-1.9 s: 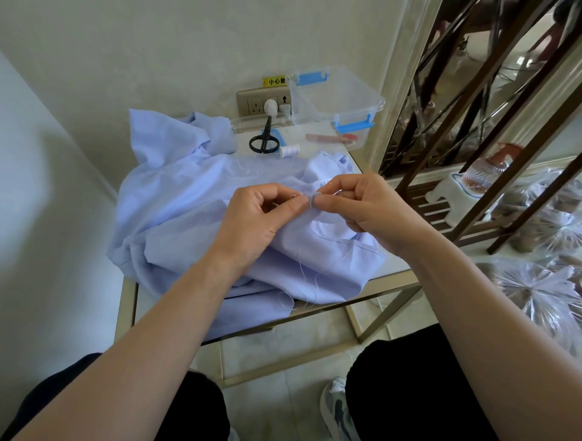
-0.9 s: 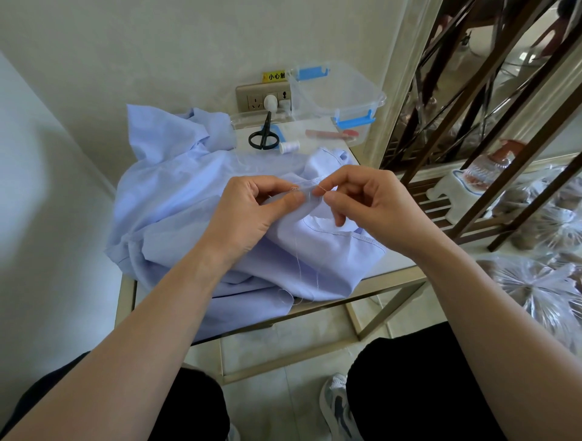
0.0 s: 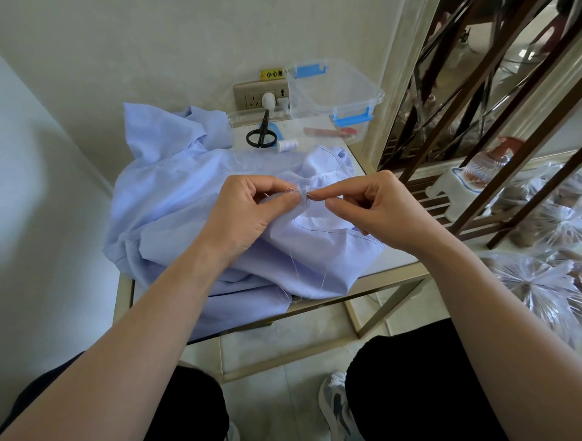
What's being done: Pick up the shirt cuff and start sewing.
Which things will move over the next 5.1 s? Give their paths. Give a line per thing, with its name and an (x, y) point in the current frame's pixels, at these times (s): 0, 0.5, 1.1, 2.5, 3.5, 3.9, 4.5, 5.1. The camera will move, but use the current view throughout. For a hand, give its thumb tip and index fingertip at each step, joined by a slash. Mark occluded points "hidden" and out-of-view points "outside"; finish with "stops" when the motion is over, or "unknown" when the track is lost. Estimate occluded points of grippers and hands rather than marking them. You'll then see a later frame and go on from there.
sewing needle with white thread: (315, 200) (316, 213) (315, 206) (315, 204) (310, 196) (297, 187) (303, 193) (307, 187)
left hand: (299, 194)/(303, 193) (303, 206)/(306, 210) (302, 204)/(297, 208) (303, 206)/(307, 207) (304, 202)/(309, 205) (297, 192)/(298, 196) (279, 185)/(283, 192) (289, 184)/(291, 192)
right hand: (329, 199)/(309, 194) (331, 215)/(309, 212) (321, 208)/(314, 210) (326, 209)/(316, 211) (325, 198)/(324, 207) (327, 183)/(323, 164) (302, 220)/(302, 220) (291, 195)/(303, 201)

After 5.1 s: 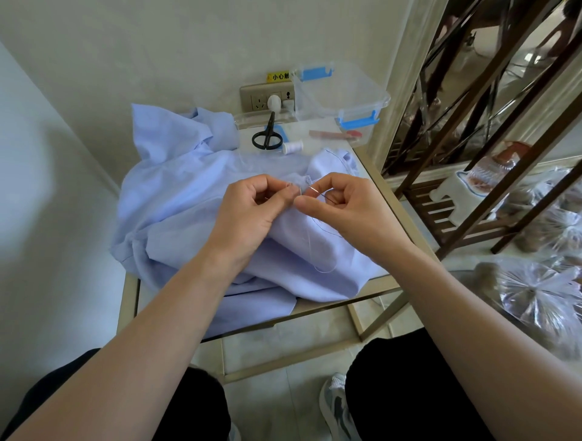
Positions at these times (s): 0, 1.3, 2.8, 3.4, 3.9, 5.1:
sewing needle with white thread: (314, 190) (308, 219) (340, 182) (335, 197) (342, 202) (319, 208)
left hand: (295, 187)/(297, 194) (295, 185)/(296, 191) (296, 198)/(292, 207) (306, 205)/(306, 208) (308, 210)/(312, 207) (303, 205)/(306, 204)
right hand: (297, 198)/(309, 204) (300, 231)/(313, 241) (331, 189)/(340, 197) (322, 206)/(332, 211) (320, 212)/(327, 216) (335, 209)/(315, 208)

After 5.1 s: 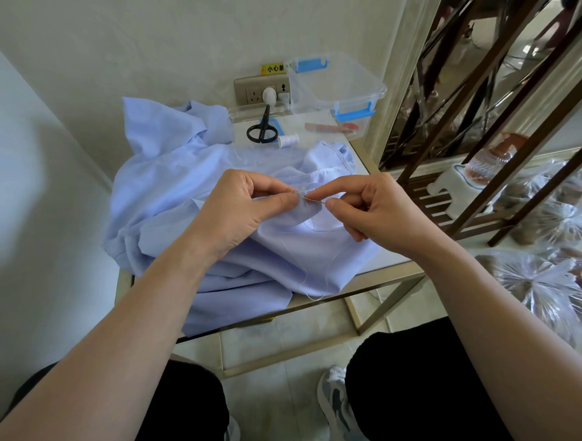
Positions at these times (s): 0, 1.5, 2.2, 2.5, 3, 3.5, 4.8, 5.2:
sewing needle with white thread: (314, 201) (311, 204) (310, 202) (309, 203) (305, 203) (301, 194) (323, 278) (309, 169)
left hand: (298, 198)/(301, 197) (293, 205)/(298, 208) (294, 207)/(301, 207) (297, 210)/(303, 211) (297, 210)/(305, 211) (296, 202)/(304, 206) (271, 171)/(274, 178) (286, 173)/(288, 179)
right hand: (330, 201)/(309, 201) (324, 205)/(308, 207) (323, 202)/(311, 207) (321, 205)/(312, 209) (315, 203)/(316, 212) (314, 195)/(309, 197) (331, 285)/(325, 287) (292, 185)/(300, 184)

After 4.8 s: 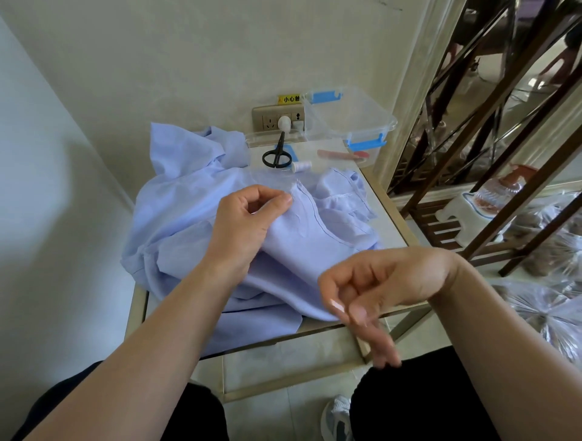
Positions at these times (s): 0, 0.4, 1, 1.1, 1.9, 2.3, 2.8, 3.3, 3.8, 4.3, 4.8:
sewing needle with white thread: (337, 306) (323, 198) (324, 200) (327, 194) (321, 208) (317, 206) (343, 187) (344, 200) (323, 216) (324, 217) (321, 224)
left hand: (287, 197)/(289, 204) (301, 200)/(304, 206) (297, 197)/(300, 204) (300, 198)/(301, 204) (298, 197)/(298, 203) (300, 198)/(302, 204) (305, 208)/(308, 211) (305, 214)/(307, 218) (307, 215)/(309, 212) (311, 216)/(315, 214) (310, 220)/(317, 224)
right hand: (345, 313)/(339, 314) (307, 211)/(314, 210) (314, 204)/(325, 217) (309, 207)/(318, 215) (303, 228)/(310, 231) (300, 224)/(308, 230) (334, 198)/(324, 179) (328, 212)/(332, 221) (335, 217)/(322, 215) (337, 217)/(319, 215) (337, 225)/(320, 226)

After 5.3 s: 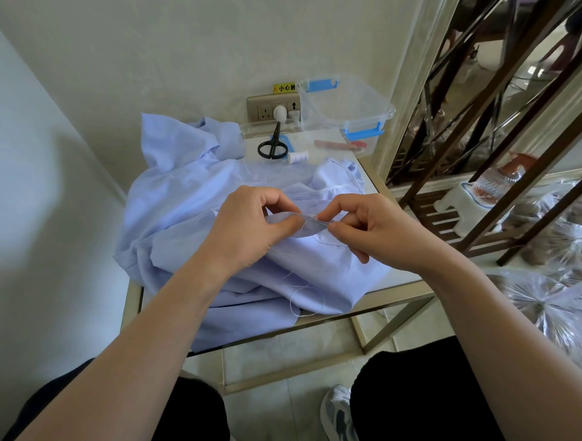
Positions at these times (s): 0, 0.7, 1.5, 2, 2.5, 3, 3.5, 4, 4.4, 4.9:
sewing needle with white thread: (322, 223) (321, 216) (316, 214) (309, 208) (305, 215) (330, 315) (315, 193) (315, 193) (312, 207) (322, 188)
left hand: (303, 217)/(301, 222) (308, 215)/(309, 220) (310, 221)/(316, 224) (306, 214)/(312, 216) (312, 212)/(311, 219) (281, 189)/(284, 195) (293, 192)/(295, 200) (296, 195)/(299, 202) (291, 192)/(293, 200) (299, 194)/(302, 202)
right hand: (331, 225)/(321, 228) (334, 215)/(323, 220) (324, 216)/(326, 224) (329, 207)/(324, 212) (309, 216)/(309, 211) (328, 318)/(326, 319) (302, 212)/(309, 211) (305, 209)/(311, 213) (302, 218)/(315, 222) (306, 203)/(312, 212)

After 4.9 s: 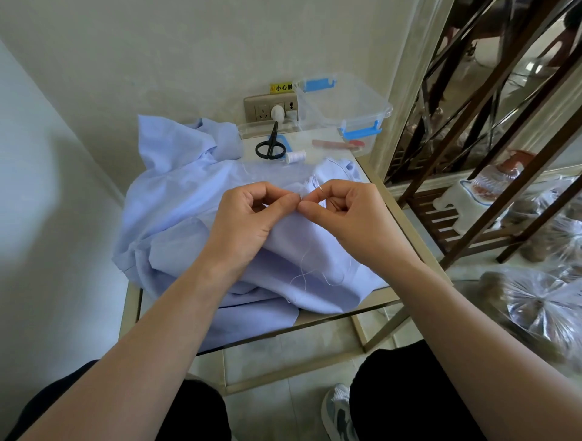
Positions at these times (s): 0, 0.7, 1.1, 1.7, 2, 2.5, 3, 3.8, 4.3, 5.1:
sewing needle with white thread: (319, 188) (318, 193) (312, 207) (348, 184) (356, 181) (350, 185) (346, 187) (336, 180) (313, 206) (322, 213)
left hand: (297, 195)/(299, 202) (297, 194)/(299, 203) (293, 192)/(293, 199) (294, 207)/(291, 212) (292, 219)/(288, 215) (286, 224)/(280, 209) (279, 217)/(288, 214) (301, 204)/(301, 202) (296, 197)/(299, 198) (302, 209)/(307, 210)
right hand: (303, 203)/(309, 212) (295, 206)/(307, 214) (294, 234)/(302, 238) (327, 198)/(332, 207) (333, 194)/(335, 202) (330, 199)/(333, 207) (326, 200)/(330, 208) (330, 193)/(329, 189) (326, 208)/(311, 200) (326, 220)/(304, 189)

